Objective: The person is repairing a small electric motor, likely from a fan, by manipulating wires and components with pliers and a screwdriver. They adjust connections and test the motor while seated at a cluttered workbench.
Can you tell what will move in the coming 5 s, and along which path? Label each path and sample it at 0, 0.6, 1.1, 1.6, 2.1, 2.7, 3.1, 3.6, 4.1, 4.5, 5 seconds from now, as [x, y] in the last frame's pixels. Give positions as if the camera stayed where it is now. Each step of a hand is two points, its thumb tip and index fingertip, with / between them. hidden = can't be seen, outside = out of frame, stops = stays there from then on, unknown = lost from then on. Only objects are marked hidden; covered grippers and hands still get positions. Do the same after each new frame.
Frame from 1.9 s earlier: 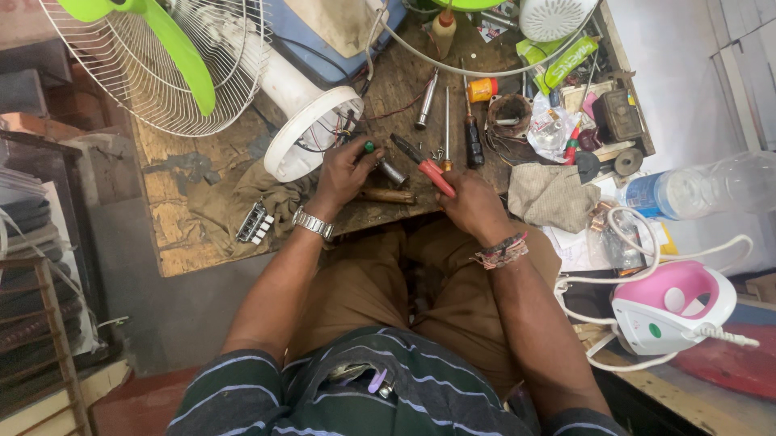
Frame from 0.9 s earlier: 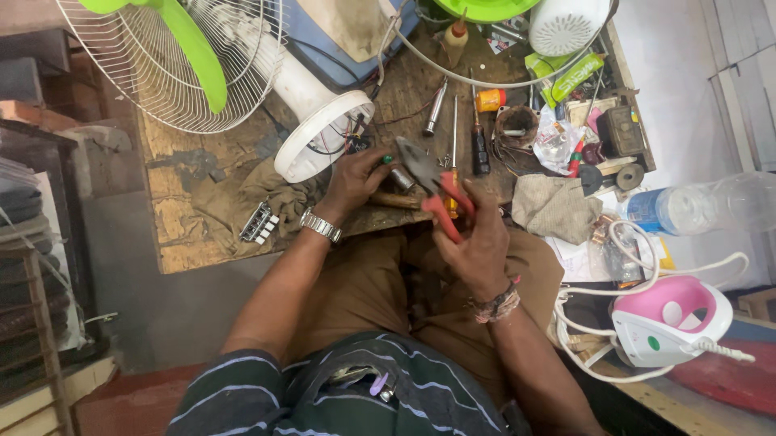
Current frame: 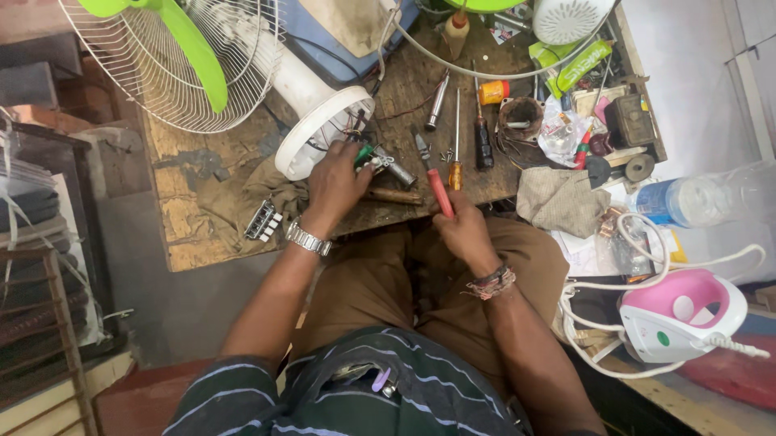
red-handled pliers: [433, 174] [418, 187] [416, 188] [416, 189] [425, 183] [424, 175] [423, 178] [427, 177] stops
green-handled screwdriver: [364, 154] [346, 168] [348, 184] [358, 186] [361, 188] [362, 186] [362, 188] [361, 186] [356, 175] [361, 170] [378, 180]
left hand: [369, 167]/[362, 151] [352, 176]/[345, 160] [357, 186]/[352, 169] [353, 193]/[356, 175] [357, 193]/[358, 173] [356, 192]/[358, 174] [357, 192]/[359, 173] [357, 192]/[359, 172] [363, 176]/[352, 156] [368, 178]/[358, 169] [383, 192]/[372, 172]
right hand: [439, 216]/[443, 199] [426, 225]/[432, 203] [425, 226]/[431, 207] [426, 225]/[432, 193] [453, 220]/[432, 186] [452, 203]/[432, 177] [450, 201]/[431, 181] [453, 214]/[439, 176] [444, 210]/[443, 175] stops

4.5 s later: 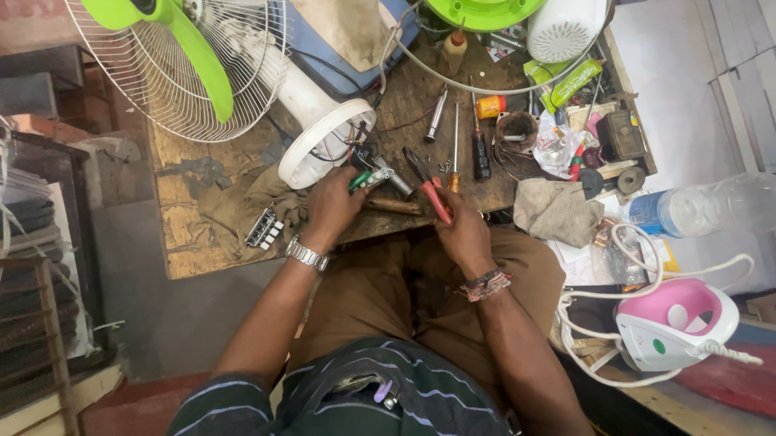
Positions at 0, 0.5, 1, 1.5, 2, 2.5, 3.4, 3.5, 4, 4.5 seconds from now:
green-handled screwdriver: [360, 180] [377, 191] [360, 148] [375, 148] [374, 148] [379, 152] [373, 133] [373, 135] [371, 147] [377, 150]
left hand: [367, 189]/[358, 179] [382, 203]/[371, 182] [368, 159]/[370, 142] [384, 154]/[385, 140] [384, 155]/[385, 134] [392, 158]/[386, 149] [381, 148]/[382, 131] [381, 148]/[379, 130] [382, 154]/[379, 145] [387, 157]/[381, 144]

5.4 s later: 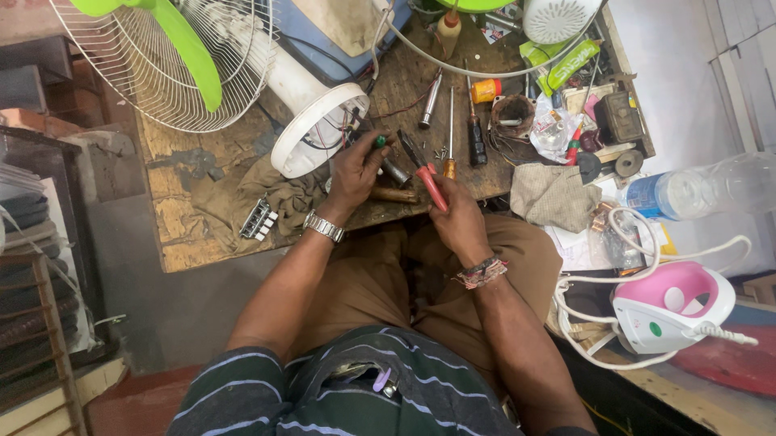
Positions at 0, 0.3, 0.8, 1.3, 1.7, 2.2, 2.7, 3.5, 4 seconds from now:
red-handled pliers: [423, 170] [423, 170] [423, 170] [422, 171] [421, 172] [420, 172] [428, 166] [448, 158] [438, 158]
right hand: [432, 208]/[435, 175] [433, 208]/[436, 174] [432, 208]/[435, 175] [432, 209]/[436, 175] [431, 211]/[435, 176] [431, 211]/[434, 178] [437, 202]/[451, 155] [446, 199]/[461, 157] [442, 201]/[453, 155]

